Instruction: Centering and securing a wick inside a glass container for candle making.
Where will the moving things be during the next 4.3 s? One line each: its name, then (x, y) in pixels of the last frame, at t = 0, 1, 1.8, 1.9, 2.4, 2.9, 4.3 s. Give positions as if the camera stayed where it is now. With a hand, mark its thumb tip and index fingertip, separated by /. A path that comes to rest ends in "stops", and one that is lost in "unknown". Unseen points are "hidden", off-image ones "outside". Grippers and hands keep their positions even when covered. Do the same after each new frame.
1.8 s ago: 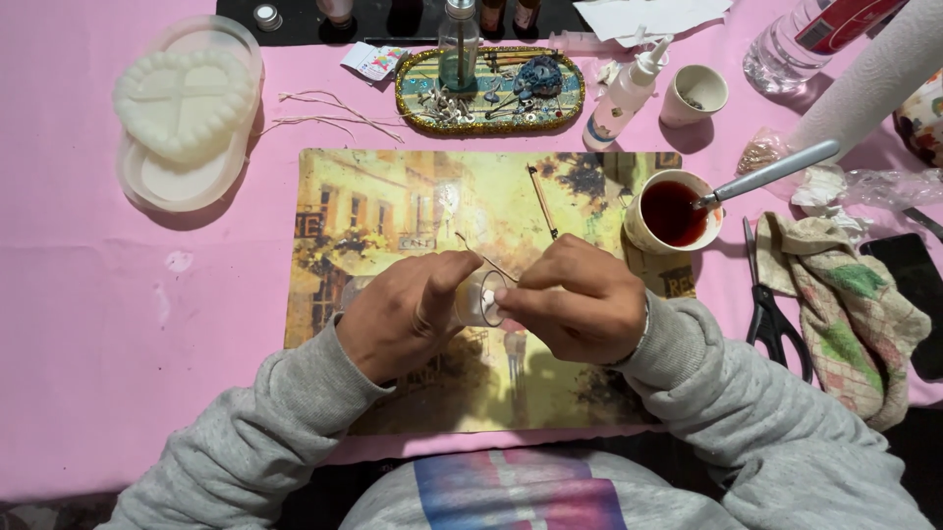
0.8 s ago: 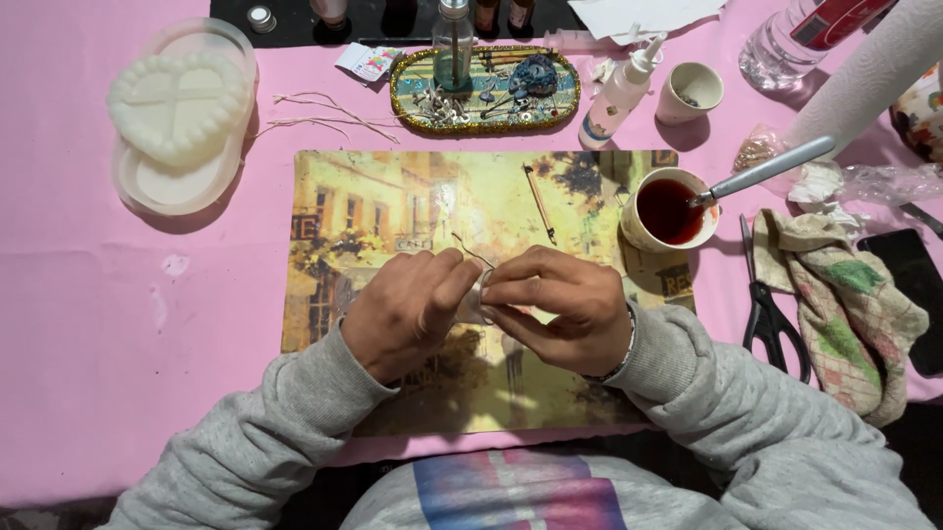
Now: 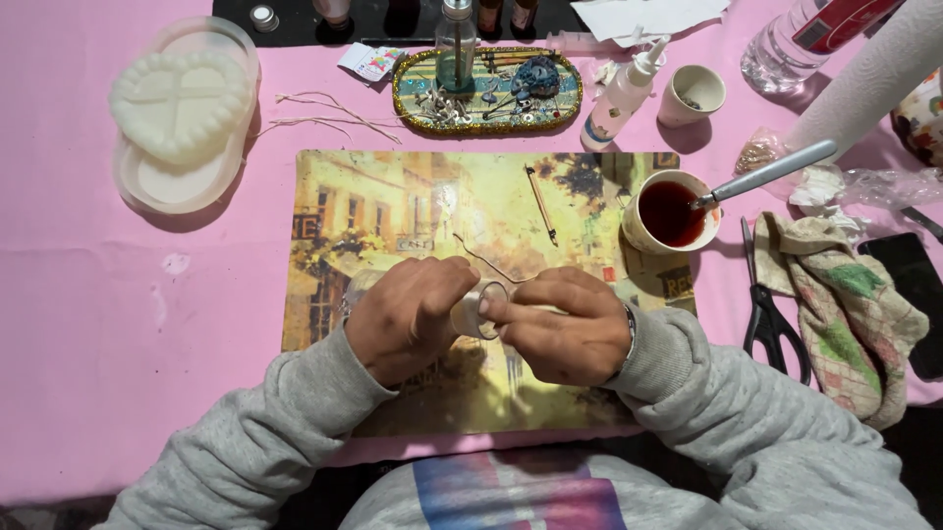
clear cylindrical candle container: (469, 311) (465, 308) (467, 323) (468, 326) (473, 328) (471, 321) (471, 334)
left hand: (471, 309)/(464, 279) (490, 344)/(466, 271) (482, 360)/(492, 296) (480, 365)/(492, 299) (481, 368)/(480, 299) (478, 356)/(474, 286) (481, 382)/(507, 295)
right hand: (513, 312)/(505, 306) (533, 318)/(519, 319) (508, 380)/(513, 336) (503, 371)/(507, 338) (520, 341)/(519, 315) (506, 341)/(516, 310) (571, 343)/(539, 310)

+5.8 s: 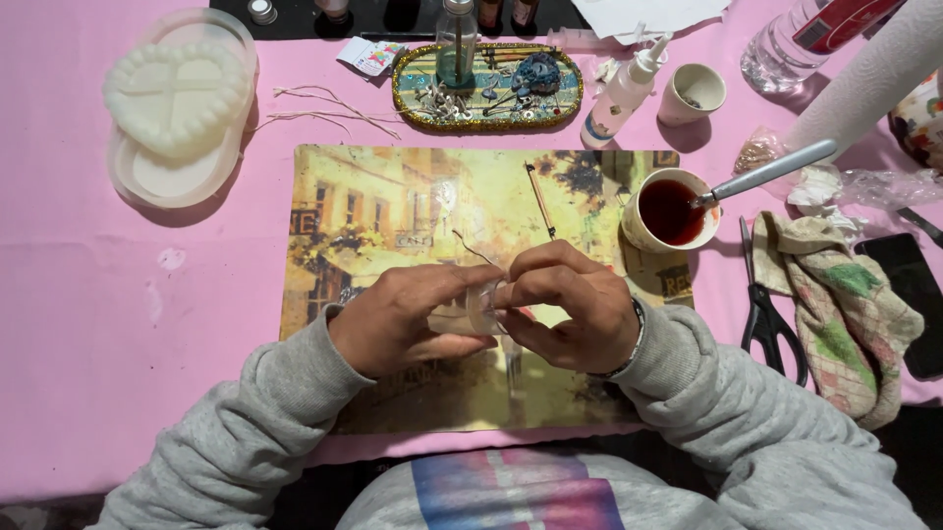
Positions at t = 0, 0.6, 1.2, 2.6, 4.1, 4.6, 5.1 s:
clear cylindrical candle container: (466, 311) (469, 312) (475, 322) (467, 332) (455, 345) (432, 362) (439, 362)
left hand: (482, 347)/(497, 271) (481, 355)/(503, 274) (486, 370)/(508, 287) (480, 393)/(504, 317) (478, 388)/(515, 334) (473, 359)/(514, 313) (454, 347)/(514, 316)
right hand: (505, 310)/(515, 295) (515, 320)/(525, 298) (550, 331)/(545, 338) (564, 345)/(544, 307) (566, 368)/(507, 331) (581, 389)/(539, 328) (575, 364)/(531, 303)

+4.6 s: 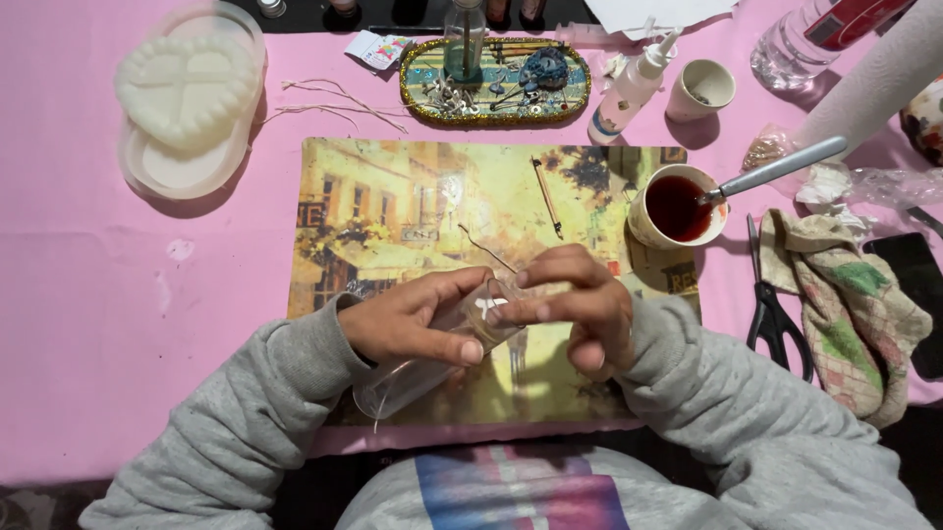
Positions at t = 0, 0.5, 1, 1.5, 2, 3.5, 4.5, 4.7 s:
clear cylindrical candle container: (435, 358) (445, 358) (442, 362) (444, 357) (446, 356) (476, 316) (477, 295) (475, 298)
left hand: (476, 355)/(517, 311) (457, 342)/(516, 313) (463, 356)/(507, 320) (471, 332)/(515, 317) (465, 316)/(516, 323) (474, 354)/(495, 294) (472, 306)/(475, 292) (468, 304)/(473, 289)
right hand: (583, 386)/(541, 325) (577, 360)/(534, 299) (585, 345)/(542, 301) (584, 371)/(548, 312) (578, 347)/(557, 297) (621, 378)/(602, 316) (526, 356)/(547, 334) (515, 354)/(532, 328)

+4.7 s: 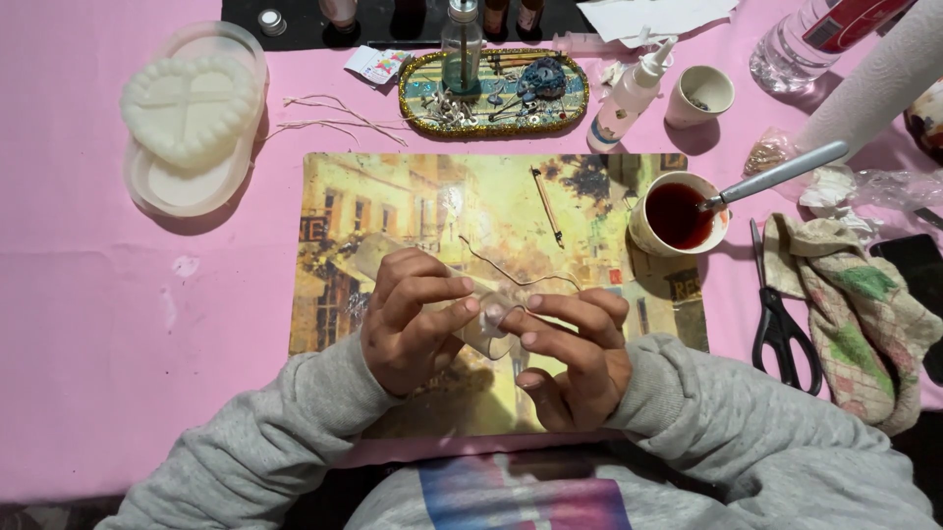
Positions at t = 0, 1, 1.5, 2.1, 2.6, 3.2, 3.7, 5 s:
clear cylindrical candle container: (474, 315) (545, 242) (501, 298) (510, 340) (504, 355) (517, 454) stops
wooden stick wick holder: (548, 206) (548, 206) (548, 206) (548, 206) (548, 206) (548, 206) (542, 201) (519, 270)
white candle wick: hidden hidden (514, 270) (518, 305) (512, 329) (522, 305) (514, 289) (519, 277)
left hand: (471, 314)/(474, 301) (509, 337)/(512, 327) (514, 343)/(500, 249) (525, 384)/(526, 301) (524, 387)/(525, 294) (518, 316)/(527, 298) (512, 291)/(517, 277) (515, 279)/(509, 271)
right hand: (518, 364)/(534, 339) (546, 255)/(503, 242) (530, 335)/(523, 246) (528, 303)/(530, 290) (528, 310)/(524, 288) (521, 317)/(527, 298) (541, 230)/(563, 217) (548, 299)/(540, 273)

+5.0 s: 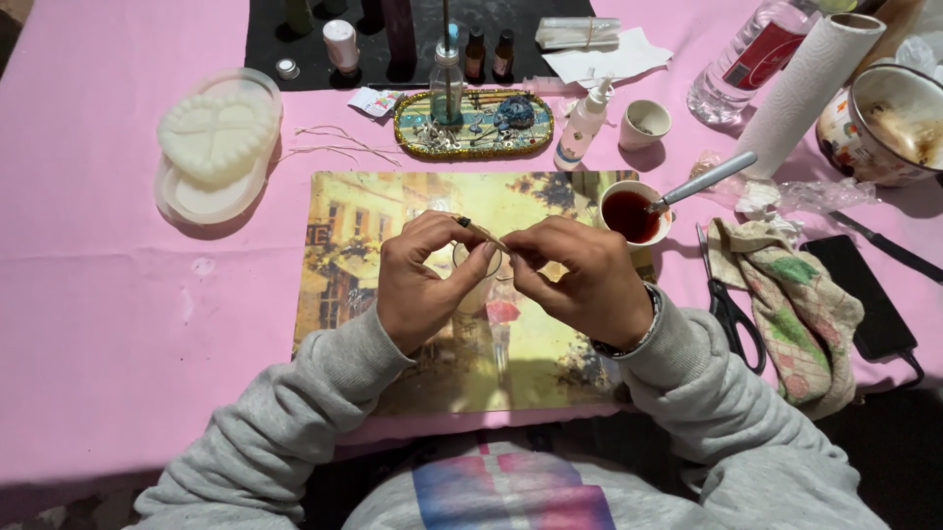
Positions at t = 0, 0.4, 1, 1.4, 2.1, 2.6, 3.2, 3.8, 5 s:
wooden stick wick holder: (489, 237) (485, 230) (489, 232) (492, 235) (490, 248) (487, 251) (491, 251) (493, 258) (499, 254)
white candle wick: (491, 247) (489, 246) (492, 257) (491, 257) hidden hidden hidden (482, 264) (491, 247)
left hand: (488, 250)/(484, 245) (488, 244)/(481, 241) (488, 257)/(460, 240) (490, 256)/(463, 238) (488, 260)/(447, 225) (474, 261)/(446, 252) (478, 261)/(474, 252) (482, 248)/(479, 229) (500, 236)/(484, 229)
right hand: (514, 264)/(507, 243) (506, 262)/(516, 244) (523, 262)/(520, 269) (521, 260)/(525, 274) (513, 266)/(519, 281) (518, 273)/(521, 286) (526, 276)/(523, 286) (519, 278)/(522, 288) (524, 268)/(528, 276)

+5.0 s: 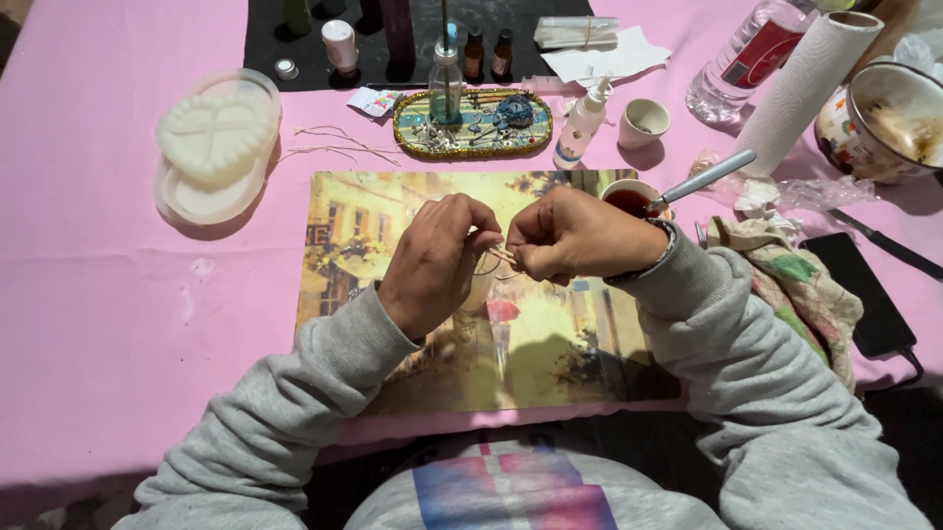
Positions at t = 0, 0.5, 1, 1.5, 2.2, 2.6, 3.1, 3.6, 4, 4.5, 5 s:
clear cylindrical candle container: (476, 283) (476, 283) (476, 283) (476, 283) (476, 283) (476, 283) (476, 283) (476, 283) (466, 268) (465, 243) (452, 234)
wooden stick wick holder: (498, 253) (496, 254) (492, 254) (495, 249) (483, 242) (489, 245) (487, 247) (482, 247) (477, 245) (473, 236) (446, 255)
white candle wick: (491, 246) (491, 247) (489, 244) (488, 247) (483, 239) (481, 255) (480, 257) (480, 240) (475, 240) (472, 231) (452, 249)
left hand: (499, 235)/(484, 228) (496, 235)/(479, 228) (486, 230)/(476, 223) (493, 237)/(485, 220) (480, 279)/(465, 208) (484, 234)/(484, 232) (483, 234)/(482, 233) (474, 296)/(445, 195) (487, 303)/(478, 257) (483, 302)/(459, 234) (465, 272)/(452, 229)
right hand: (524, 267)/(527, 275) (517, 264)/(522, 272) (507, 264)/(506, 253) (507, 267)/(505, 248) (511, 259)/(503, 234) (524, 262)/(498, 244) (529, 262)/(494, 246) (562, 244)/(559, 220) (574, 276)/(569, 265) (544, 288)/(544, 276) (534, 296)/(529, 280)

